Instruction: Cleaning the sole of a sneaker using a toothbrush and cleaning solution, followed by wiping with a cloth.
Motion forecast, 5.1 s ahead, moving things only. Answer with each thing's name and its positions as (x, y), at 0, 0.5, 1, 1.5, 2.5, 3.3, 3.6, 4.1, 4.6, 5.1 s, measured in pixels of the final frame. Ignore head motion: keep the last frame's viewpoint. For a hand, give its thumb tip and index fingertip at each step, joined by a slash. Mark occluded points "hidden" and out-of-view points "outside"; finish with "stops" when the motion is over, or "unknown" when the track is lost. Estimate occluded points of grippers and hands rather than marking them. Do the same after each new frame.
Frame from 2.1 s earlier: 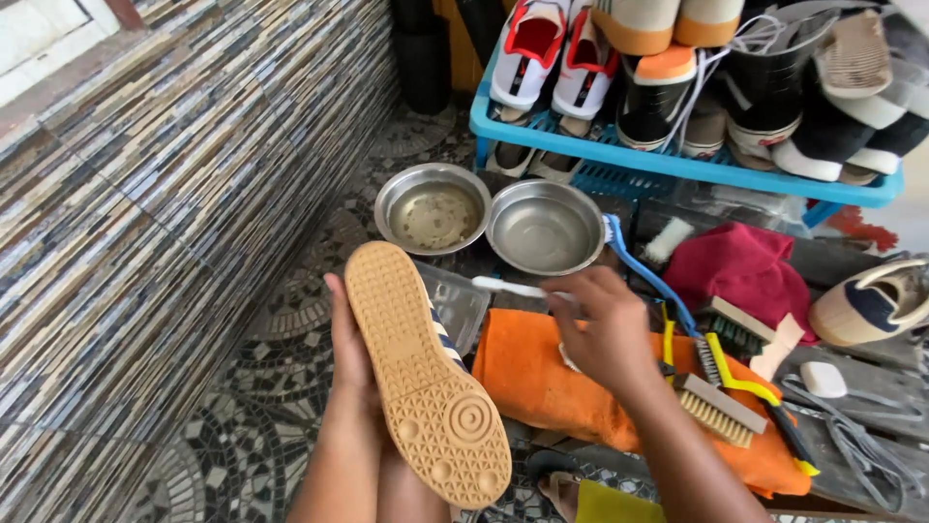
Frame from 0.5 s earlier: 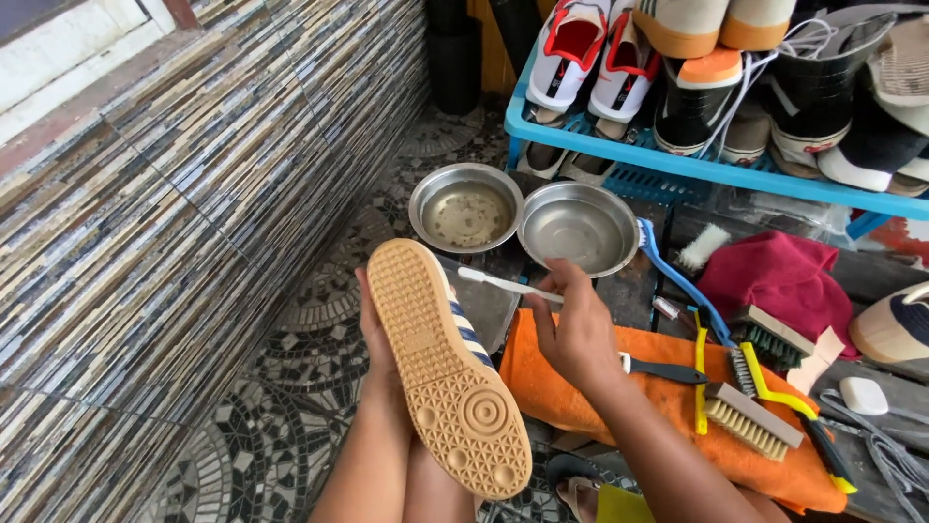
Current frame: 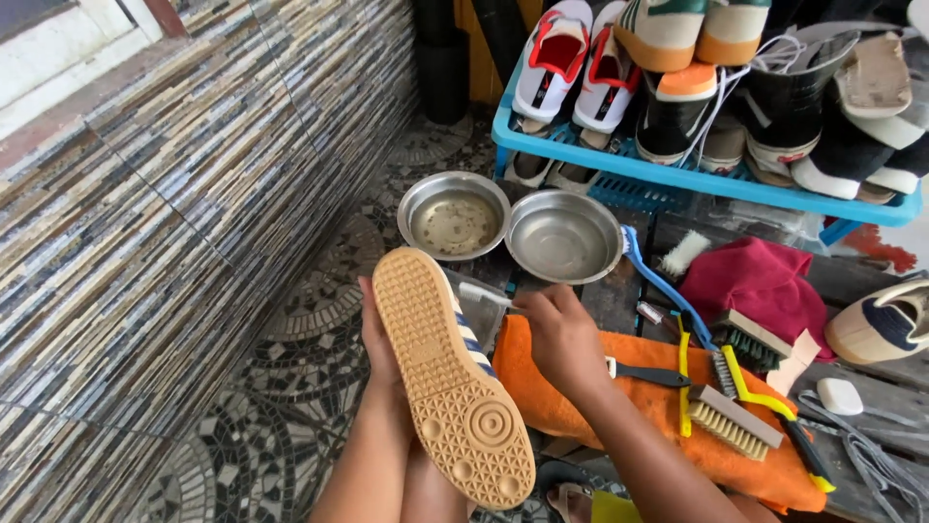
navy-striped sneaker with gum sole: (447, 378) (447, 375) (457, 377) (472, 379) (511, 389) (552, 421) (566, 432) (605, 435) (589, 310) (593, 431)
white toothbrush: (507, 301) (523, 282) (525, 304) (572, 305) (598, 330) (654, 379) stops
yellow-green cloth: (617, 510) (617, 510) (617, 510) (617, 510) (617, 510) outside outside outside (595, 440) (659, 369)
left hand: (371, 281)/(421, 264) (379, 277)/(421, 257) (391, 277)/(430, 259) (406, 278)/(448, 264) (452, 276)/(497, 281) (500, 307)/(568, 329) (518, 319)/(589, 343) (559, 300)/(622, 338) (578, 316)/(658, 342) (566, 317)/(633, 342)
right hand: (527, 307)/(521, 306) (546, 296)/(569, 270) (539, 308)/(534, 303) (581, 309)/(588, 304) (613, 328)/(628, 330) outside/(752, 516) outside outside (625, 364)/(648, 345) (669, 380)/(666, 342)

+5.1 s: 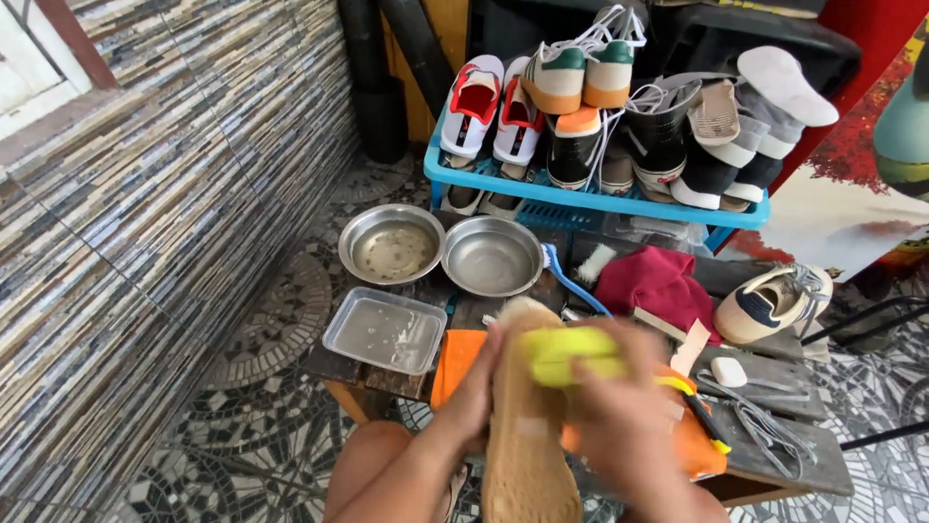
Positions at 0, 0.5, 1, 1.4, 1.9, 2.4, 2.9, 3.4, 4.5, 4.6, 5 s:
navy-striped sneaker with gum sole: (525, 424) (524, 426) (514, 429) (513, 432) (510, 429) (506, 418) (514, 424) (513, 426) (518, 422) (516, 430) (501, 424)
yellow-green cloth: (569, 357) (584, 379) (587, 373) (542, 362) (553, 372) (587, 388) (587, 377) (586, 390) (584, 378) (538, 369) (606, 392)
left hand: (494, 324)/(554, 342) (493, 336)/(555, 358) (466, 351)/(546, 359) (468, 357)/(533, 359) (476, 337)/(544, 348) (464, 322)/(518, 349) (472, 330)/(533, 351) (471, 334)/(532, 344) (465, 331)/(529, 343) (477, 334)/(531, 340) (455, 326)/(505, 333)
right hand: (582, 369)/(578, 337) (603, 355)/(582, 352) (606, 348)/(598, 336) (542, 374)/(538, 381) (561, 387)/(557, 382) (569, 406)/(589, 371) (593, 372)/(597, 366) (604, 368)/(594, 391) (577, 371)/(575, 375) (531, 403)/(534, 401) (621, 362)/(605, 365)

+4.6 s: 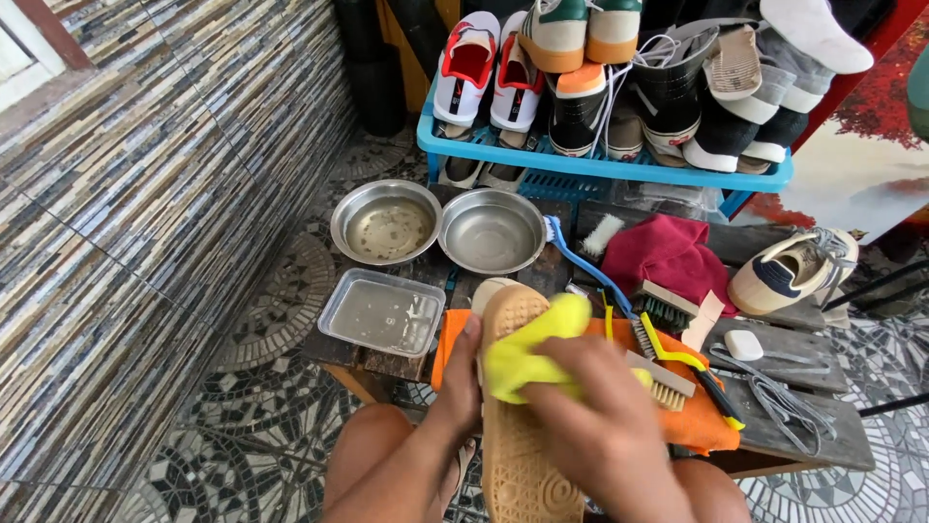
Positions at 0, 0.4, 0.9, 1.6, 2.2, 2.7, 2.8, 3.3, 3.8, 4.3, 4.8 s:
navy-striped sneaker with gum sole: (517, 411) (502, 405) (508, 412) (522, 416) (519, 415) (519, 406) (512, 410) (514, 403) (509, 403) (484, 408) (477, 407)
yellow-green cloth: (537, 352) (610, 374) (602, 383) (559, 335) (548, 339) (584, 334) (545, 339) (557, 341) (570, 354) (608, 441) (655, 504)
left hand: (474, 314)/(532, 318) (452, 306)/(505, 311) (460, 313)/(510, 336) (484, 330)/(534, 336) (469, 333)/(539, 323) (452, 328)/(505, 324) (463, 332)/(518, 328) (457, 308)/(510, 321) (454, 308)/(509, 323) (417, 304)/(455, 320) (417, 300)/(469, 307)
right hand: (528, 389)/(533, 386) (626, 342)/(609, 346) (627, 362)/(605, 360) (545, 363)/(559, 366) (553, 362)/(547, 363) (583, 359)/(577, 329) (552, 368)/(541, 341) (566, 347)/(555, 357) (589, 363)/(564, 367) (673, 428)/(675, 412) (744, 509)/(713, 480)

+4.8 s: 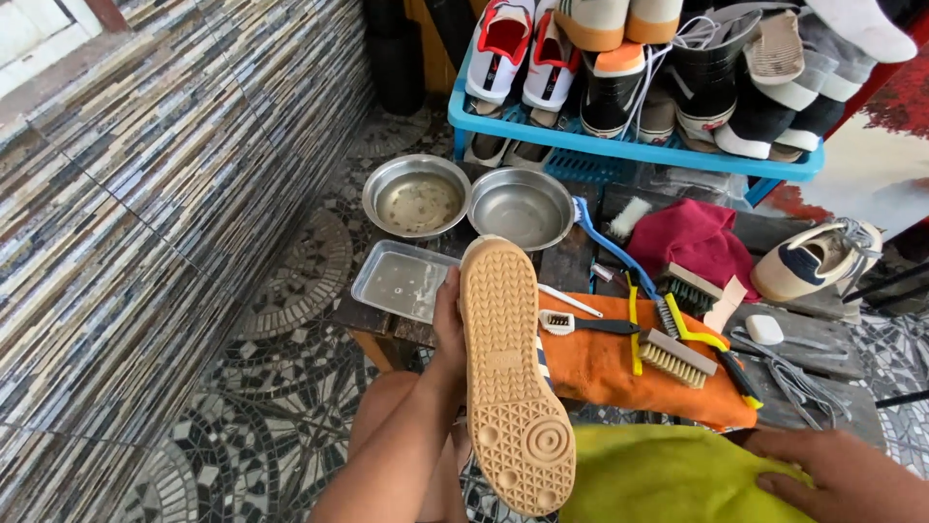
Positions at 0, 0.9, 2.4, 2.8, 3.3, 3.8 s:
navy-striped sneaker with gum sole: (509, 375) (501, 366) (434, 324) (440, 324) (446, 319) (446, 319)
white toothbrush: (566, 299) (566, 299) (439, 195) (438, 185) (434, 195) (426, 183)
yellow-green cloth: (671, 477) (645, 485) hidden hidden hidden hidden
left hand: (454, 271)/(503, 280) (442, 265)/(487, 274) (347, 253)/(378, 224) (353, 255)/(383, 231) (357, 251)/(387, 228) (358, 238)/(398, 215)
right hand: (758, 483)/(729, 455) (672, 504)/(683, 481) (459, 206)/(462, 201) (460, 207)/(460, 201) (450, 214)/(464, 222) (445, 196)/(459, 215)

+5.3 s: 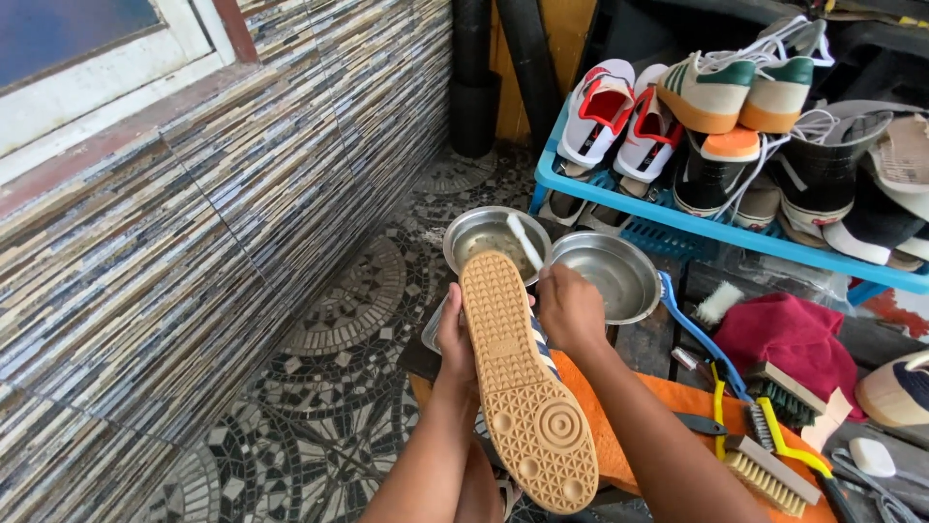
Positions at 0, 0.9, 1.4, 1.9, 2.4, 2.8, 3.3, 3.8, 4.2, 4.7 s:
navy-striped sneaker with gum sole: (523, 382) (563, 413) (588, 429) (581, 441) (587, 445) (588, 446) (575, 438) (578, 443) (582, 440) (587, 444)
white toothbrush: (533, 254) (625, 370) (610, 394) (639, 366) (636, 374) (657, 372) (630, 430) (668, 379) (636, 385) (645, 373)
left hand: (450, 287)/(504, 275) (514, 313)/(557, 303) (550, 323)/(600, 329) (570, 328)/(613, 333) (587, 338)/(636, 353) (587, 336)/(639, 358) (562, 326)/(620, 354) (562, 334)/(615, 345) (563, 324)/(624, 339) (571, 328)/(627, 352)
right hand: (545, 273)/(546, 289) (637, 378)/(639, 360) (618, 397)/(628, 378) (655, 369)/(663, 362) (657, 377)/(660, 380) (675, 375)/(686, 366) (638, 441)/(646, 419) (682, 384)/(694, 374) (651, 389)/(657, 382) (660, 373)/(669, 369)

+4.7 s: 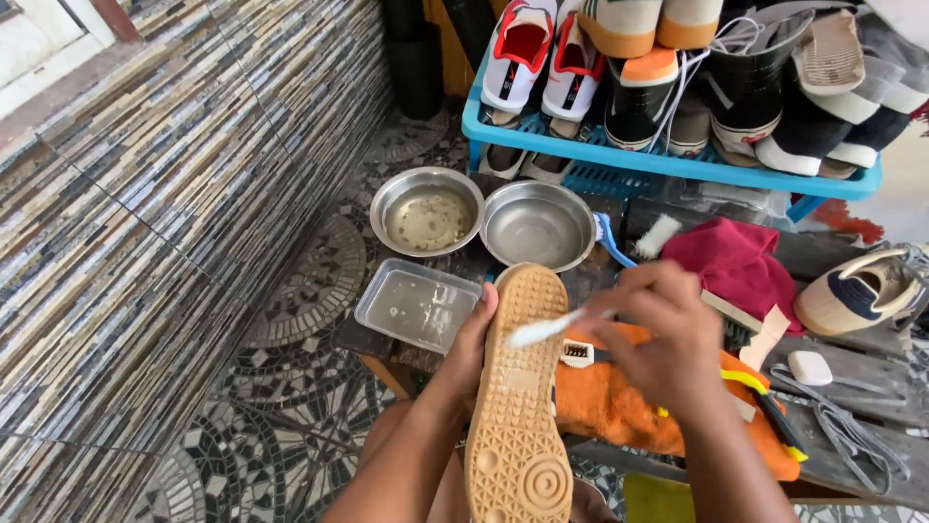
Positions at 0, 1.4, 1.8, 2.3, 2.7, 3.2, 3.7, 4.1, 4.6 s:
navy-striped sneaker with gum sole: (518, 398) (533, 387) (536, 390) (534, 389) (532, 390) (528, 385) stops
white toothbrush: (565, 321) (553, 333) (549, 336) (595, 312) (566, 337) (561, 347) (553, 353) (534, 370) (593, 324)
left hand: (489, 285)/(558, 301) (462, 289)/(515, 272) (473, 296)/(523, 277) (467, 298)/(539, 288) (468, 295)/(536, 284) (454, 292)/(517, 270) (452, 297)/(516, 272) (451, 290)/(518, 274) (447, 297)/(509, 273)
right hand: (580, 319)/(586, 314) (564, 333)/(574, 321) (554, 330)/(565, 320) (605, 313)/(619, 302) (582, 338)/(588, 324) (575, 352)/(584, 333) (563, 355)/(575, 341) (544, 370)/(552, 346) (603, 324)/(615, 312)

